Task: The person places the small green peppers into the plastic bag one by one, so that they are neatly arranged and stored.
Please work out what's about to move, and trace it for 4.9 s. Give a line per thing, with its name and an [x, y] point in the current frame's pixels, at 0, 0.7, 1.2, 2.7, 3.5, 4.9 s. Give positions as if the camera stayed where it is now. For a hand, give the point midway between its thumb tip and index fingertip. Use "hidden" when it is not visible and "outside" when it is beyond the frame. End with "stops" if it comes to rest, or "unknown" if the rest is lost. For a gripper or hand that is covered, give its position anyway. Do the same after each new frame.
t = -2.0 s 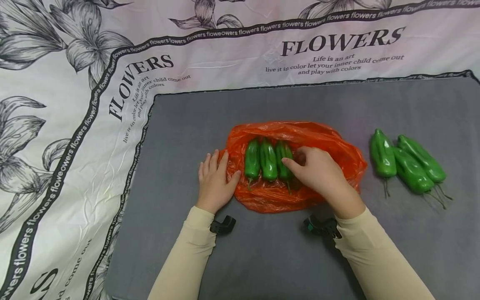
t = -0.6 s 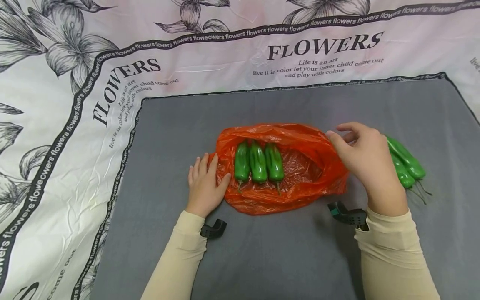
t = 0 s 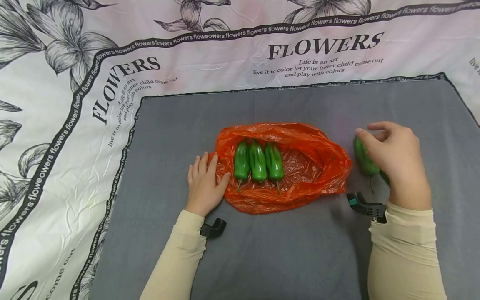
small green pepper: [365, 156] [365, 156] [365, 154] [367, 143] [330, 154] [293, 164]
right hand: [364, 129] [373, 144] [369, 150] [375, 140] [333, 148] [296, 159]

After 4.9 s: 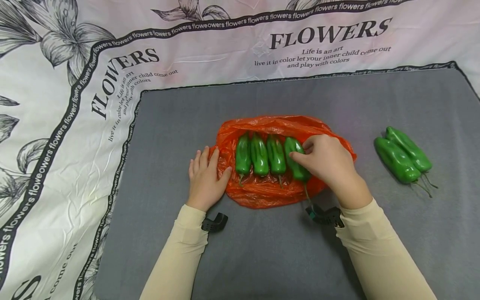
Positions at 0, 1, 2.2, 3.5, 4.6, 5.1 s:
right hand: [299, 154] [296, 147] [306, 138] [329, 133] [367, 140] [386, 146]

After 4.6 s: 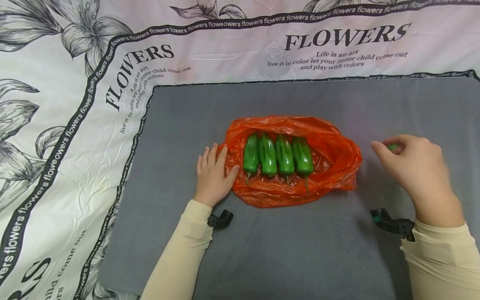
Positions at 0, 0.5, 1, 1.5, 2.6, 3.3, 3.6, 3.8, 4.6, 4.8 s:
small green pepper: [395, 148] [395, 148] [405, 163] [400, 167] [389, 172] [379, 164] [373, 161] [366, 160] [315, 159] [309, 160]
right hand: [380, 145] [399, 152] [411, 159] [406, 166] [386, 173] [381, 168] [376, 166] [369, 165] [320, 161] [314, 162]

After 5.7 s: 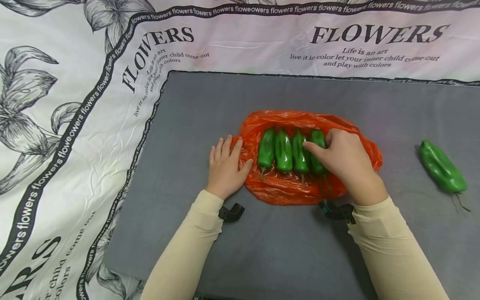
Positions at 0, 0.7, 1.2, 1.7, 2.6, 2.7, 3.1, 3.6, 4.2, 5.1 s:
right hand: [319, 149] [317, 140] [312, 140] [313, 139] [333, 137] [335, 137] [353, 136] [380, 139] [407, 151] [451, 169]

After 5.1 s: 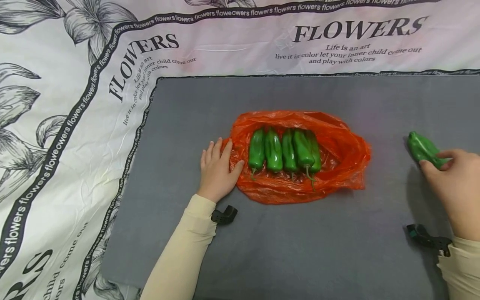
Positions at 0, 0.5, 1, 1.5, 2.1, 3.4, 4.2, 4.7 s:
small green pepper: [429, 154] [431, 157] [428, 157] [412, 152] [396, 145] [339, 126] [272, 147] [264, 152]
right hand: [436, 159] [440, 162] [433, 168] [417, 165] [395, 160] [341, 140] [283, 158] [279, 163]

